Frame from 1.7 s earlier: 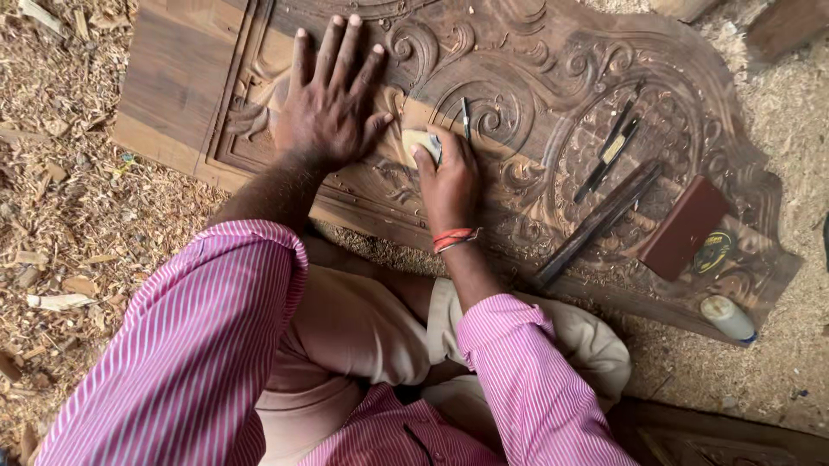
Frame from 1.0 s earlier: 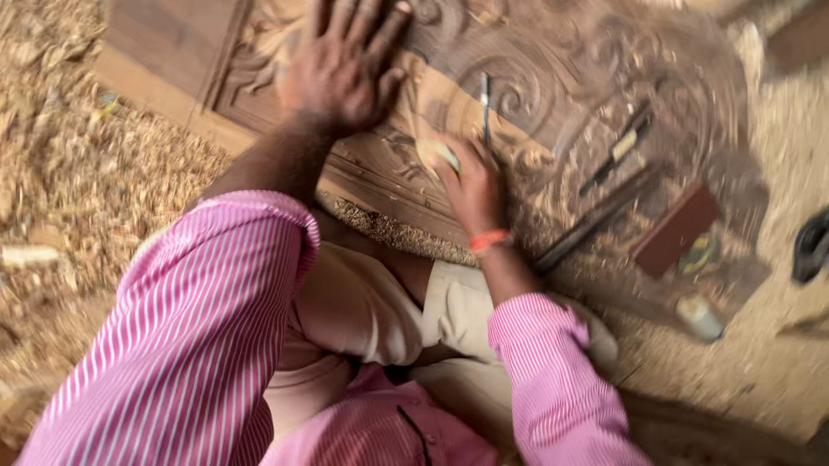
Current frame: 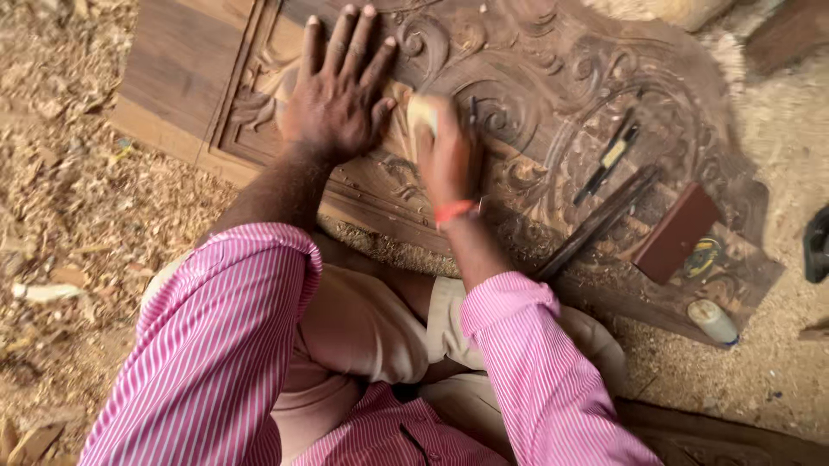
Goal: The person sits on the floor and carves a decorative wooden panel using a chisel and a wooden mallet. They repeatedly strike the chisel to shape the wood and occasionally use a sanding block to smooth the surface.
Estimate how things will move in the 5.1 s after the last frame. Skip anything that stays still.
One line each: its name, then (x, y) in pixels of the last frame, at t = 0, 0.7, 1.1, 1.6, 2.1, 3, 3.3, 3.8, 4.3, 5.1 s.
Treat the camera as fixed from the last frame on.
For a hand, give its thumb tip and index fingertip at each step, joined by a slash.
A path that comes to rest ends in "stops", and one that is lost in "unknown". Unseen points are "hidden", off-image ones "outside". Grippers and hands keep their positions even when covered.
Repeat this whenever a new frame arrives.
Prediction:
cream sanding disc piece: (422, 113) (431, 163) (436, 155) (478, 225) (431, 198) (397, 194) (443, 206) (405, 191) (378, 158) (414, 170)
left hand: (395, 100)/(392, 37) (393, 103)/(391, 44) (395, 107)/(392, 45) (399, 101)/(394, 38) (325, 165)/(339, 90) (333, 159)/(346, 92) (326, 163)/(341, 96) (329, 157)/(343, 91) (328, 159)/(341, 94) (322, 160)/(334, 91)
right hand: (422, 136)/(430, 116) (428, 165)/(438, 142) (431, 157)/(447, 140) (475, 231)/(485, 215) (441, 204)/(441, 185) (418, 201)/(412, 182) (441, 210)/(438, 191) (411, 195)/(408, 177) (387, 161)/(384, 150) (412, 169)/(411, 153)

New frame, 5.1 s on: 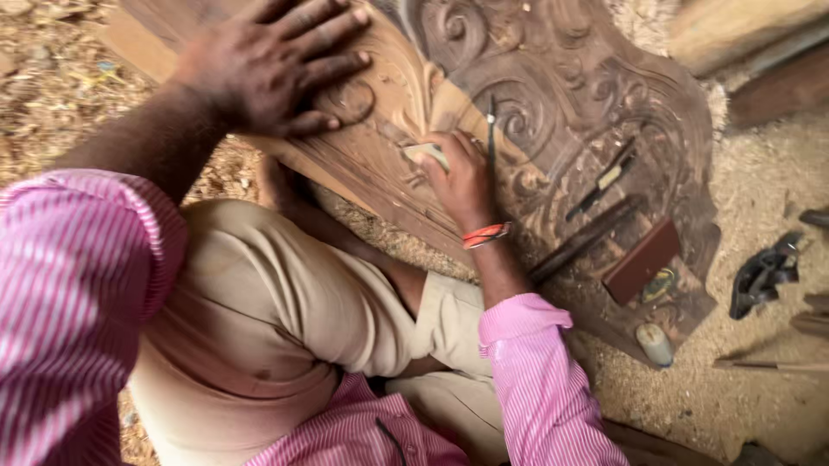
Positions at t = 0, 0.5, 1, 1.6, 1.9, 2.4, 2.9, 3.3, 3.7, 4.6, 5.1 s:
cream sanding disc piece: (426, 155) (441, 85) (421, 64) (425, 61) (439, 66) (415, 42) (434, 52) (431, 66) (437, 86) (549, 211) (497, 216)
left hand: (337, 121)/(369, 48) (335, 124)/(369, 50) (339, 123)/(372, 42) (346, 117)/(374, 43) (343, 117)/(371, 40) (343, 118)/(370, 41) (341, 118)/(370, 38) (334, 120)/(361, 25) (340, 117)/(361, 15) (400, 169)/(359, 124) (402, 221)/(394, 172)
right hand: (425, 154)/(428, 137) (436, 90)/(447, 78) (418, 79)/(426, 63) (427, 61)/(429, 45) (431, 65)/(432, 46) (413, 54)/(418, 36) (422, 67)/(442, 36) (415, 74)/(443, 48) (425, 97)/(450, 75) (580, 229)/(554, 182) (491, 228)/(487, 204)

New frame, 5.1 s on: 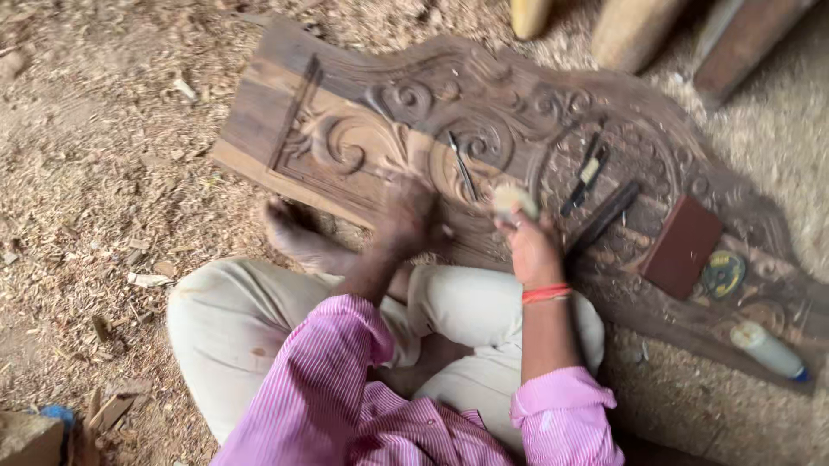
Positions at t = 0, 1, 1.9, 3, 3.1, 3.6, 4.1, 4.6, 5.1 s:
cream sanding disc piece: (513, 202) (396, 160) (402, 162) (339, 138) (345, 138) (364, 156) (369, 159) (358, 156) (325, 124)
left hand: (444, 226)/(431, 195) (420, 227)/(393, 195) (423, 220)/(401, 187) (431, 222)/(417, 188) (434, 225)/(420, 192) (438, 235)/(424, 202) (440, 231)/(422, 195) (442, 229)/(427, 195) (444, 244)/(438, 214)
right hand: (509, 210)/(505, 198) (400, 164)/(393, 147) (403, 169)/(392, 147) (357, 147)/(343, 122) (358, 153)/(346, 127) (364, 158)/(357, 136) (370, 163)/(353, 142) (361, 160)/(345, 140) (334, 134)/(324, 116)

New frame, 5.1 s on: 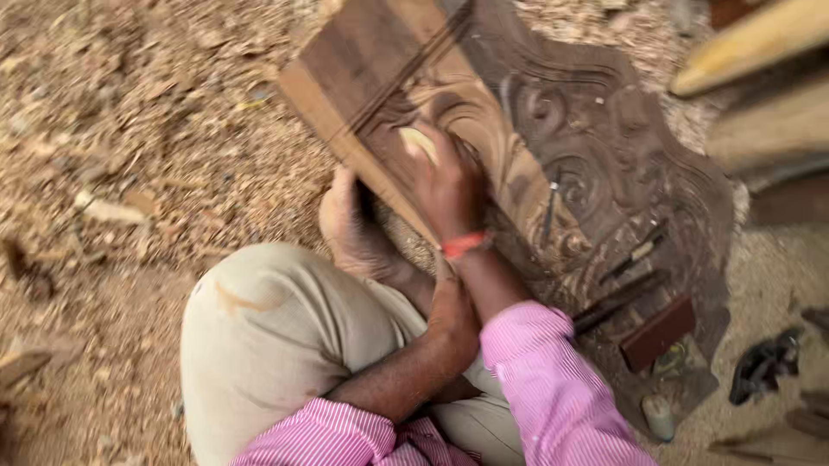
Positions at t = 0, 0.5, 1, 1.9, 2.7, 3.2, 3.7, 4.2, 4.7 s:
cream sanding disc piece: (418, 142) (440, 154) (447, 158) (449, 208) (546, 257) (503, 249) (494, 225) (486, 221) (489, 241)
left hand: (461, 312)/(468, 275) (456, 264)/(490, 261) (482, 320)/(483, 271) (470, 308)/(473, 257) (470, 253)/(449, 219) (480, 252)/(462, 234) (462, 197)/(445, 145) (463, 195)/(448, 144) (467, 194)/(454, 143)
right hand: (423, 161)/(424, 133) (433, 163)/(446, 151) (436, 167)/(438, 149) (453, 214)/(452, 190) (544, 264)/(551, 244) (501, 254)/(509, 249) (490, 227)/(497, 216) (487, 229)/(491, 216) (486, 238)/(496, 224)

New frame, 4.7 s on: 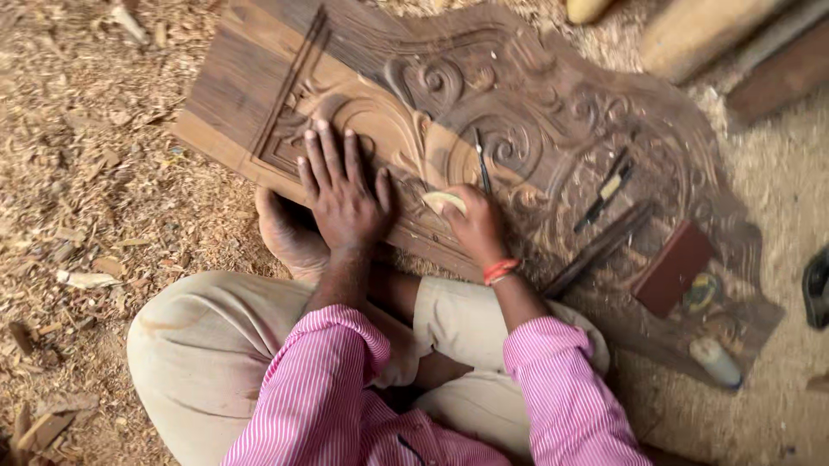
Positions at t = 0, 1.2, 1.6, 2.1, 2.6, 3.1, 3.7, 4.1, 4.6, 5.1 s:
cream sanding disc piece: (444, 201) (372, 96) (394, 100) (417, 93) (333, 95) (339, 89) (302, 95) (294, 95) (433, 81) (382, 70)
left hand: (385, 168)/(347, 128) (387, 175)/(373, 139) (388, 176)/(373, 143) (388, 180)/(373, 148) (387, 185)/(372, 153) (389, 182)/(373, 155) (387, 176)/(372, 148) (390, 176)/(372, 142) (385, 177)/(372, 147) (389, 182)/(378, 148)
right hand: (439, 200)/(443, 183) (379, 97)/(376, 83) (392, 105)/(390, 89) (403, 108)/(392, 94) (338, 106)/(329, 91) (343, 113)/(314, 98) (319, 95)/(304, 89) (310, 79)/(298, 77) (419, 92)/(420, 67) (393, 80)/(384, 60)

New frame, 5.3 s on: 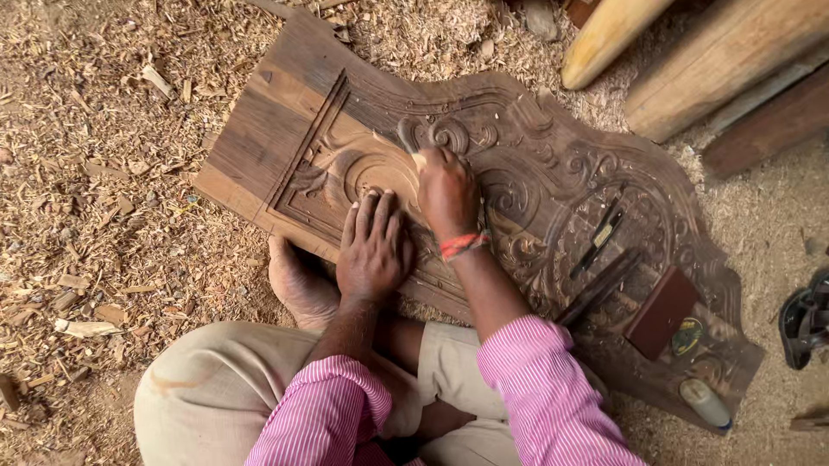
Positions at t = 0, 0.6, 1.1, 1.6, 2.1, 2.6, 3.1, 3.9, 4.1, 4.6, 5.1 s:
cream sanding disc piece: (420, 159) (416, 143) (523, 236) (520, 238) (534, 234) stops
thin metal chisel: (484, 212) (484, 212) (484, 212) (489, 238) (405, 297) (377, 270) (368, 251) (371, 279) (380, 272) (393, 268) (394, 274)
dark wooden mallet stick: (598, 287) (598, 287) (598, 287) (598, 287) (598, 287) (584, 296) (588, 288) (611, 318) (614, 306) (592, 281) (492, 348)
left hand: (406, 234)/(398, 203) (407, 235)/(399, 204) (408, 245)/(393, 218) (443, 321)/(426, 284) (429, 319)/(434, 304) (395, 273)/(395, 260) (388, 260)/(384, 246) (385, 275)/(382, 263) (393, 265)/(394, 250) (399, 264)/(405, 250) (399, 269)/(403, 256)
right hand: (426, 165)/(425, 151) (417, 148)/(408, 134) (520, 242)/(524, 235) (491, 262)/(485, 259) (437, 323)/(428, 310) (570, 284)/(591, 289) (576, 278)/(575, 278) (587, 321)/(588, 308) (574, 317)/(580, 307) (554, 305)/(562, 289) (509, 333)/(528, 318)

